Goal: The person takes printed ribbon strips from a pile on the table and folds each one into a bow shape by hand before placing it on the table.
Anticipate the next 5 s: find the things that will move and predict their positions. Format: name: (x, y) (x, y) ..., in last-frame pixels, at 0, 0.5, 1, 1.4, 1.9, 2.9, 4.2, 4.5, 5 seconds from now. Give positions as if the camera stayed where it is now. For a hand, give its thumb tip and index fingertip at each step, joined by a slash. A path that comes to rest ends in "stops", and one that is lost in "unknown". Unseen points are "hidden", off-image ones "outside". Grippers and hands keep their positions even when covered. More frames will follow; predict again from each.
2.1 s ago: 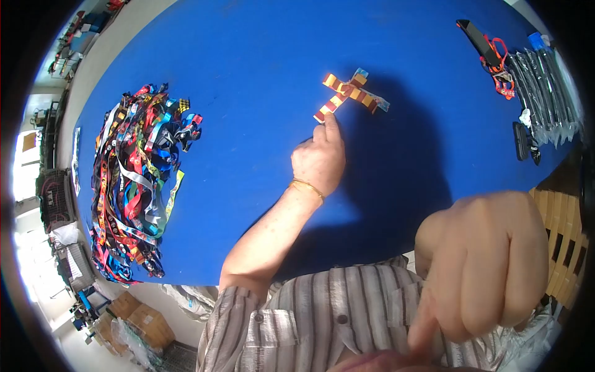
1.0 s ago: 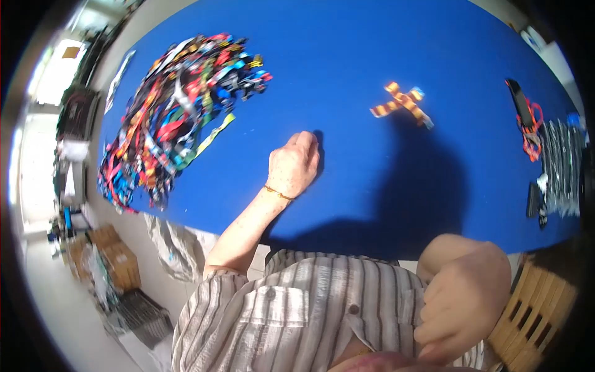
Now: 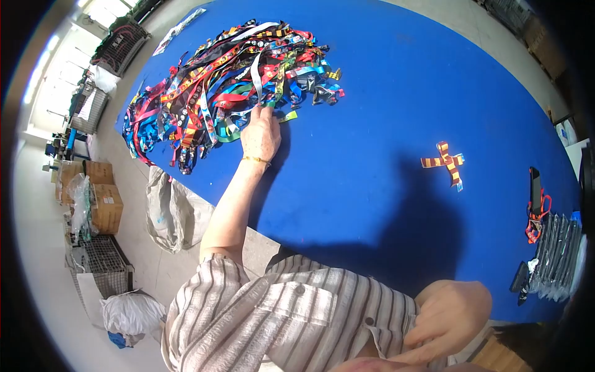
black ribbon with white lettering: hidden (218, 69) (225, 68) (225, 59) (255, 45) (444, 156) (418, 170) (409, 151) (386, 153)
left hand: (274, 119)/(271, 111) (233, 80)/(230, 72) (239, 81)/(237, 77) (229, 74)/(227, 61) (241, 46)/(253, 24) (403, 152)/(408, 151) (408, 175)/(412, 174) (399, 154)/(400, 160) (375, 133)/(384, 141)
right hand: (414, 357)/(402, 362) (420, 356)/(400, 357) (420, 359)/(399, 361) (415, 354)/(391, 354) (423, 346)/(407, 333) (473, 186)/(452, 198) (417, 162)/(417, 169) (415, 164)/(416, 167) (406, 166)/(408, 169)

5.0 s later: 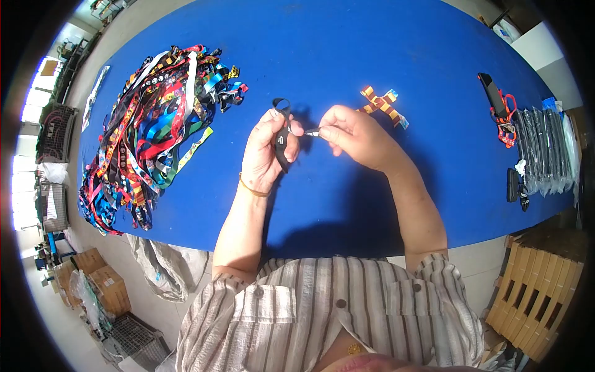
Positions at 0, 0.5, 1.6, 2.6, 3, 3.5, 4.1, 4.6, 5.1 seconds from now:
black ribbon with white lettering: (290, 130) (295, 130) (308, 127) (305, 127) (303, 126) (306, 128) (316, 141) (302, 135) (304, 134)
left hand: (274, 115)/(288, 118) (284, 122)/(294, 123) (296, 124)/(303, 127) (290, 123)/(299, 125) (290, 122)/(299, 121) (297, 129)/(294, 126) (312, 138)/(309, 135) (299, 130)/(301, 133) (302, 138)/(289, 138)
right hand: (320, 132)/(326, 134) (329, 124)/(314, 122) (317, 128)/(310, 135) (322, 117)/(320, 120) (320, 115)/(315, 116) (317, 129)/(316, 125) (314, 123)/(322, 136) (315, 137)/(315, 131) (318, 140)/(308, 130)

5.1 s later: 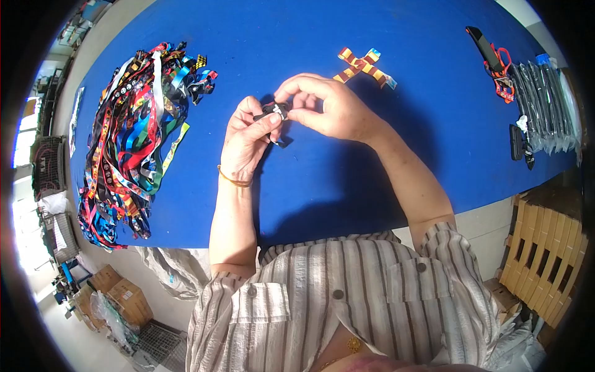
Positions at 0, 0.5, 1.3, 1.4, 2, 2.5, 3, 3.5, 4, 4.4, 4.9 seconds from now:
black ribbon with white lettering: (277, 111) (282, 113) (280, 108) (279, 107) (294, 118) (283, 105) (280, 100) (284, 114) (283, 115) (289, 119) (272, 112)
left hand: (275, 116)/(261, 118) (282, 121)/(264, 120) (280, 109)/(268, 118) (278, 109)/(267, 119) (292, 122)/(287, 125) (283, 113)/(275, 118) (259, 106)/(262, 84) (282, 115)/(286, 106) (278, 112)/(287, 105) (286, 116)/(295, 108) (265, 108)/(271, 101)
right hand: (293, 114)/(280, 106) (299, 119)/(284, 107) (290, 117)/(289, 106) (289, 116)/(288, 106) (295, 108)/(299, 117) (295, 90)/(301, 87) (292, 89)/(300, 86) (288, 98)/(290, 102) (293, 102)/(291, 103) (301, 99)/(303, 96) (297, 110)/(297, 114)

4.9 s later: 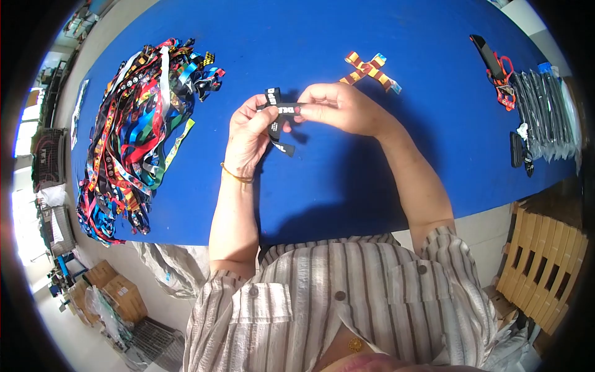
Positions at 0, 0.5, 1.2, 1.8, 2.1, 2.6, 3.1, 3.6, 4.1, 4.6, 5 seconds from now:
black ribbon with white lettering: (279, 111) (279, 111) (286, 108) (290, 112) (292, 113) (294, 114) (294, 112) (312, 128) (311, 119) (280, 104) (289, 107)
left hand: (273, 107)/(279, 100) (277, 109)/(278, 98) (284, 109)/(286, 99) (284, 103)/(292, 100) (289, 108)/(292, 103) (290, 107)/(294, 105) (283, 100)/(295, 100) (305, 117)/(311, 120) (308, 116)/(310, 119) (269, 98)/(274, 101) (284, 102)/(287, 104)
right hand: (304, 110)/(304, 114) (301, 112)/(304, 107) (297, 103)/(298, 109) (295, 103)/(300, 110) (297, 103)/(302, 107) (305, 102)/(301, 102) (302, 96)/(304, 99) (300, 109)/(298, 107) (300, 95)/(300, 98) (295, 117)/(311, 132) (297, 105)/(303, 109)

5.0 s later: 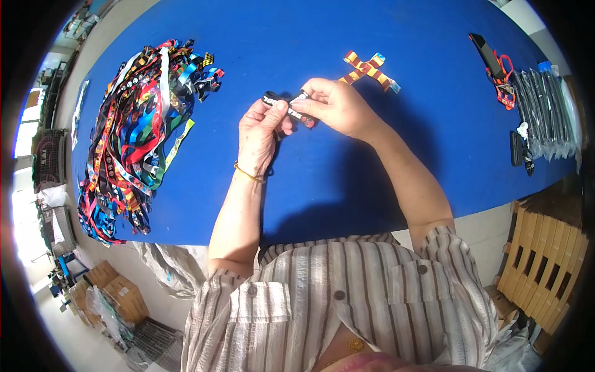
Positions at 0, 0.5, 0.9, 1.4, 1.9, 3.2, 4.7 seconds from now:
black ribbon with white lettering: (288, 107) (291, 107) (297, 93) (295, 104) (306, 120) (364, 67) (369, 45)
maroon and yellow striped ribbon bow: (365, 68) (365, 68) (365, 68) (365, 68) (365, 68) hidden (356, 38)
left hand: (283, 102)/(287, 104) (283, 108)/(288, 105) (287, 107)/(286, 96) (283, 106)/(297, 105) (301, 116)/(308, 117) (345, 79)/(340, 82) (340, 73)/(335, 78)
right hand: (296, 105)/(302, 109) (298, 96)/(302, 103) (295, 100)/(308, 104) (309, 83)/(309, 85) (298, 102)/(299, 104) (376, 61)/(379, 64) (371, 38)/(376, 37)

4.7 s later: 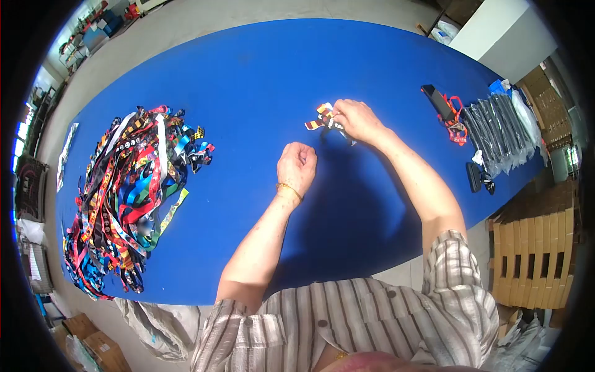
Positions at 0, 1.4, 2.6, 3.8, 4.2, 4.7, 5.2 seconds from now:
black ribbon with white lettering: (333, 122) (377, 118) (317, 30) (310, 27) (305, 24) (311, 25) (314, 27)
maroon and yellow striped ribbon bow: (323, 117) (363, 113) (309, 30) (305, 26) stops
left hand: (311, 150)/(307, 154) (334, 109)/(333, 116) (336, 107)/(334, 105) (339, 110)/(336, 106) stops
right hand: (335, 115)/(339, 113) (377, 110)/(375, 108) (315, 24)/(314, 24) (313, 29)/(312, 26) (312, 25)/(308, 23) (317, 31)/(317, 27) (318, 31)/(321, 29)

